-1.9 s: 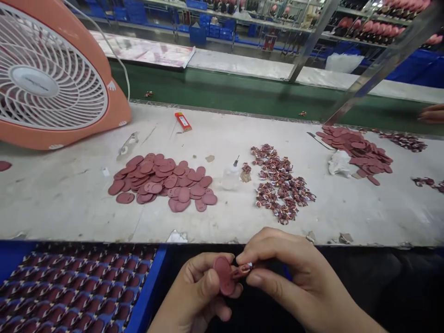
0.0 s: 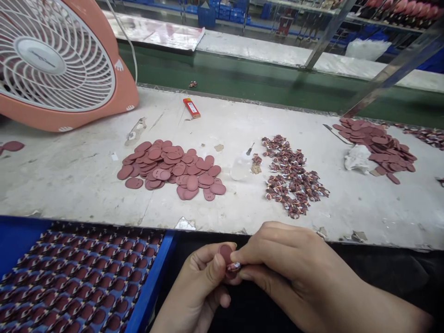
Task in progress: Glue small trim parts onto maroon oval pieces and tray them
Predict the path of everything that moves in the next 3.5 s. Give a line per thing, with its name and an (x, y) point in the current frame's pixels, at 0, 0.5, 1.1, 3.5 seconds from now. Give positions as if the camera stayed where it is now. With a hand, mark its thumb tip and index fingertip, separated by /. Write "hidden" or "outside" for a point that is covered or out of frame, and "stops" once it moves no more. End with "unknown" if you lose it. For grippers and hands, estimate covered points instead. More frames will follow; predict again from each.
maroon oval piece: (227, 259) (223, 258) (215, 258) hidden
small maroon and white trim part: (234, 266) (229, 265) (221, 263) hidden
left hand: (228, 257)/(233, 252) (225, 255)/(229, 251) (213, 252)/(223, 255) (129, 222)/(127, 206)
right hand: (246, 265)/(234, 272) (239, 265)/(228, 271) (230, 273)/(216, 256) (227, 179)/(248, 151)

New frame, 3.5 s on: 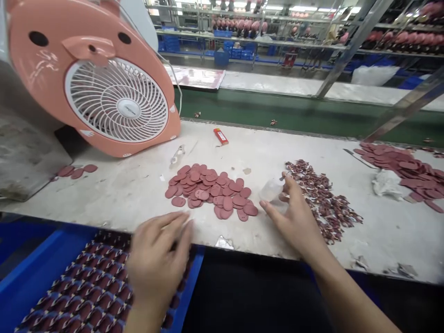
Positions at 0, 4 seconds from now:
left hand: (184, 234)/(182, 220) (272, 271)/(267, 255)

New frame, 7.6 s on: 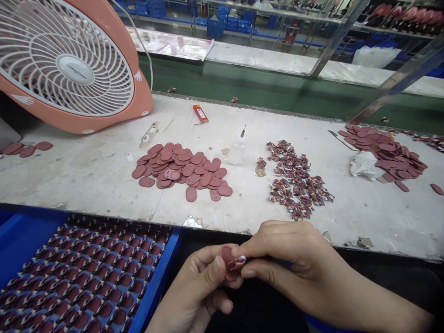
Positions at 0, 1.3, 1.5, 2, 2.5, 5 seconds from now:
maroon oval piece: (229, 263) (228, 253) (228, 253) (226, 254) (216, 255) hidden
small maroon and white trim part: (237, 262) (232, 257) (233, 256) (231, 258) (218, 252) hidden
left hand: (228, 255)/(239, 259) (229, 251)/(237, 248) (231, 248)/(238, 246) (229, 249)/(235, 250) (210, 244)/(219, 250) unknown
right hand: (243, 268)/(237, 276) (240, 269)/(231, 267) (240, 267)/(233, 266) (237, 268)/(227, 266) (230, 267)/(219, 247) (231, 162)/(242, 145)

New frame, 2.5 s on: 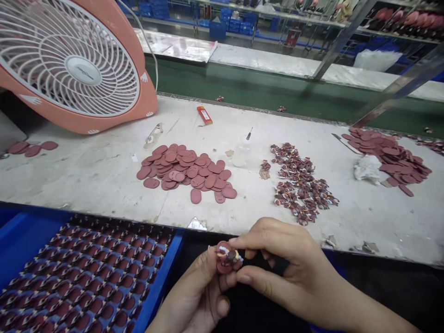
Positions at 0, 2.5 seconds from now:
right hand: (240, 271)/(229, 251) (236, 164)/(247, 147)

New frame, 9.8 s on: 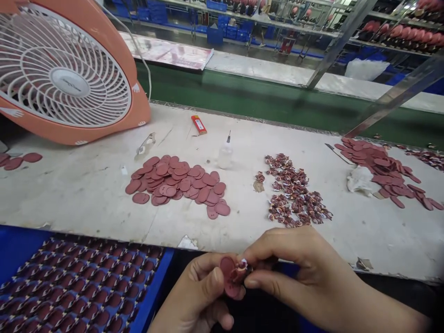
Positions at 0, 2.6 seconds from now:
right hand: (246, 279)/(232, 277) (261, 329)/(244, 279)

